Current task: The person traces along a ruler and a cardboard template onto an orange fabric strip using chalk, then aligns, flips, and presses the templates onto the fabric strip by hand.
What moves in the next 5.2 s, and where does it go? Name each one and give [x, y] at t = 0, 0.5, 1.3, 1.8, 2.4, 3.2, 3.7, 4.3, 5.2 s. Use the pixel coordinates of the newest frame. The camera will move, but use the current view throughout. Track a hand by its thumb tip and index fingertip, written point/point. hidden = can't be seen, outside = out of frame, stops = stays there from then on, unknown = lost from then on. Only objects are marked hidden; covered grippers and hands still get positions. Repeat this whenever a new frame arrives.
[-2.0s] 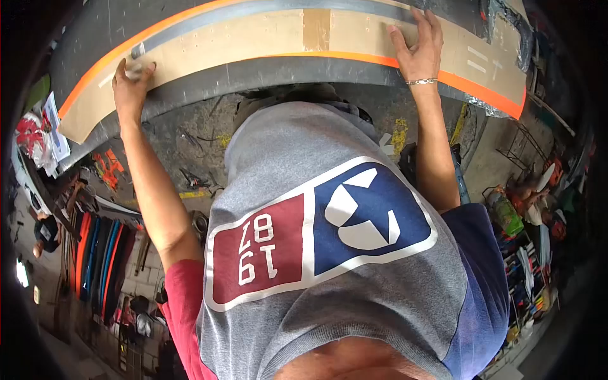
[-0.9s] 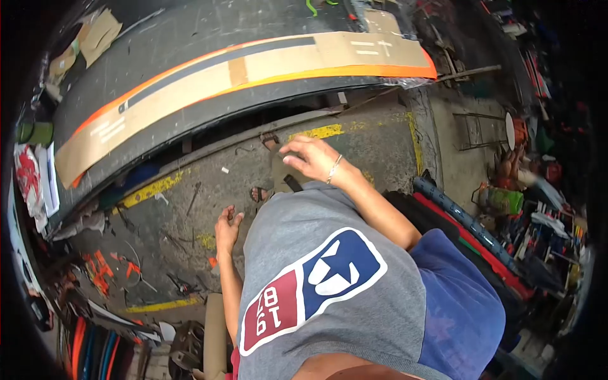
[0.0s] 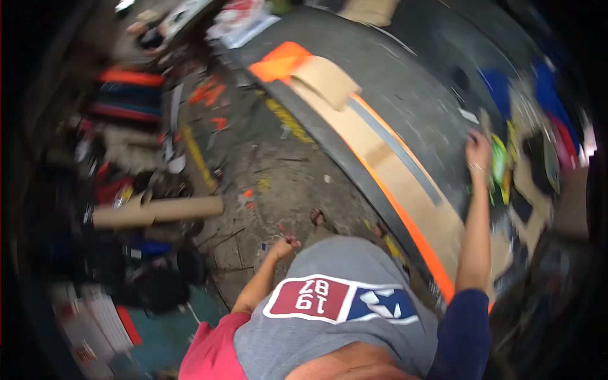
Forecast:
long brown cardboard template: [372, 147] [372, 147] [372, 147] [372, 147] [372, 147] [367, 143] [313, 110] stops
white chalk stick: [468, 116] [466, 118] [490, 36] hidden hidden [465, 140] [354, 160] [329, 107] [334, 92]
left hand: [300, 243]/[297, 243] [304, 272]/[300, 271] [320, 171]/[319, 148] unknown
right hand: [470, 139]/[470, 130] [474, 120]/[473, 114] [505, 77]/[483, 55] unknown

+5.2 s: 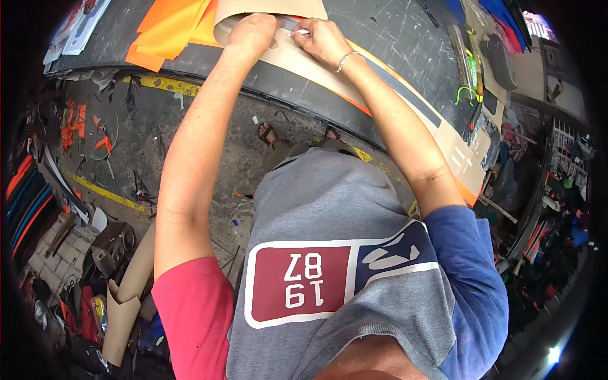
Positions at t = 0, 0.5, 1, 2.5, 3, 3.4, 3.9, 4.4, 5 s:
white chalk stick: [301, 31] [297, 36] [298, 40] [314, 45] [329, 46] [326, 53] [322, 55] [340, 60] [343, 53]
left hand: [269, 42]/[281, 22] [270, 41]/[283, 21] [270, 41]/[283, 22] [281, 47]/[289, 23] [285, 49]/[289, 24] [284, 40]/[288, 25] [292, 51]/[289, 24] [302, 56]/[294, 25] [302, 56]/[294, 22]
right hand: [295, 35]/[298, 30] [295, 40]/[296, 33] [291, 44]/[294, 39] [310, 50]/[309, 43] [325, 50]/[326, 43] [323, 57]/[322, 50] [321, 60]/[319, 53] [336, 65]/[335, 59] [336, 55]/[338, 51]

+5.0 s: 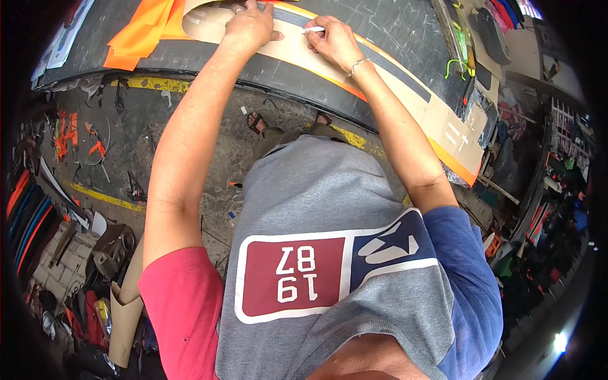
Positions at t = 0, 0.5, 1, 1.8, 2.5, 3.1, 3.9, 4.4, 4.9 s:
white chalk stick: [313, 29] [340, 34] [345, 45] [341, 54] [370, 60] [369, 67] [388, 69] [389, 71] [386, 79]
left hand: [273, 38]/[262, 5] [271, 33]/[267, 6] [291, 43]/[289, 11] [288, 38]/[286, 17] [299, 48]/[308, 17] [302, 51]/[307, 17] [303, 46]/[313, 16] stops
right hand: [306, 32]/[309, 28] [333, 38]/[332, 32] [339, 48]/[341, 43] [333, 56]/[337, 53] [363, 62]/[366, 58] [363, 68]/[367, 65] [383, 71]/[385, 68] [382, 72]/[385, 70] [380, 80]/[381, 76]

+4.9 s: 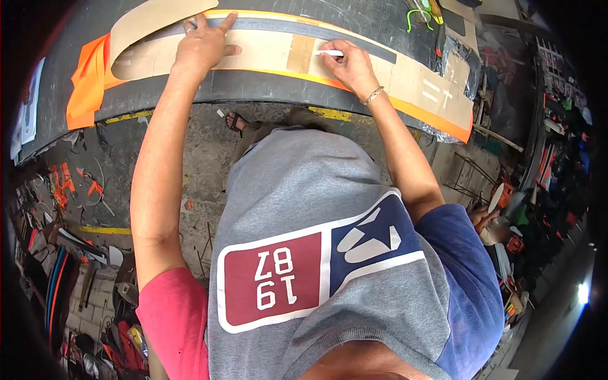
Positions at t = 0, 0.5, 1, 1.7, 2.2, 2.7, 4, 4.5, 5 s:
white chalk stick: [330, 52] [383, 58] [362, 52] [359, 61] [384, 59] [384, 63] [395, 69] [396, 74] [396, 75]
right hand: [323, 55]/[325, 50] [377, 58]/[377, 55] [356, 54]/[358, 51] [354, 63]/[355, 59] [377, 60]/[376, 58] [379, 64]/[381, 60] [390, 70]/[390, 67] [390, 74]/[391, 72] [394, 75]/[394, 73]

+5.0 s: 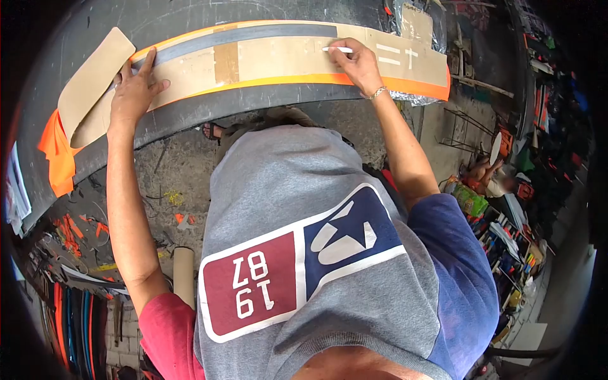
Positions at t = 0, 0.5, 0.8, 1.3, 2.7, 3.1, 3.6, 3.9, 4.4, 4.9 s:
long brown cardboard template: [216, 66] [216, 66] [216, 66] [216, 66] [216, 66] [216, 66] [216, 66] [216, 66] [216, 66] [196, 67]
long steel ruler: [205, 41] [205, 41] [205, 41] [205, 41] [205, 41] [205, 41] [211, 41] [215, 28] outside outside
white chalk stick: [338, 49] [348, 45] [346, 44] [349, 54] [359, 56] [358, 55] [263, 15] [248, 0] outside outside
left hand: [163, 81]/[155, 47] [163, 82]/[153, 48] [162, 81]/[154, 48] [163, 81]/[153, 48] [163, 82]/[154, 48] [162, 82]/[154, 47] [167, 82]/[139, 45] [167, 82]/[135, 46] [141, 78]/[123, 60] [89, 90]/[81, 84]
right hand: [334, 50]/[335, 48] [343, 46]/[344, 42] [341, 46]/[343, 43] [344, 55]/[345, 51] [353, 57]/[354, 55] [355, 55]/[355, 53] [278, 42]/[272, 27] [258, 23]/[255, 13] [221, 9]/outside [210, 49]/[213, 29]

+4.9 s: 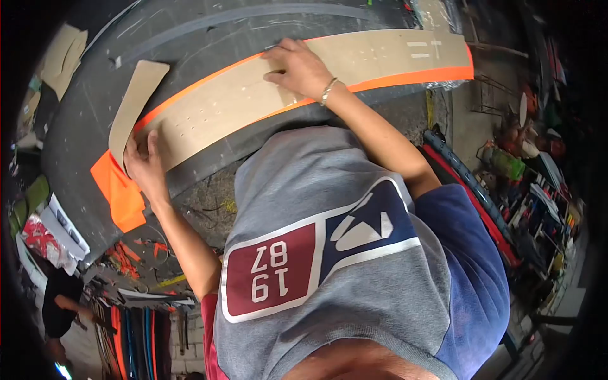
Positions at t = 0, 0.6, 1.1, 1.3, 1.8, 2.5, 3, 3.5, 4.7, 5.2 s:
long brown cardboard template: [257, 91] [221, 108] [218, 108] [219, 107] [255, 90] [262, 92] [267, 87] stops
left hand: [152, 130]/[138, 126] [107, 183]/[94, 202] [112, 182]/[90, 188] [135, 156]/[111, 150] [161, 147]/[147, 146] [163, 147]/[146, 143] [163, 148]/[152, 147] [164, 146]/[149, 143] [166, 145]/[148, 137] [160, 145]/[147, 143]
right hand: [272, 76]/[269, 57] [266, 75]/[263, 54] [265, 77]/[262, 53] [266, 76]/[262, 52] [268, 77]/[263, 52] [274, 75]/[269, 52] [407, 43]/[403, 21] [404, 53]/[404, 29] [403, 51]/[397, 28] [408, 49]/[410, 31]

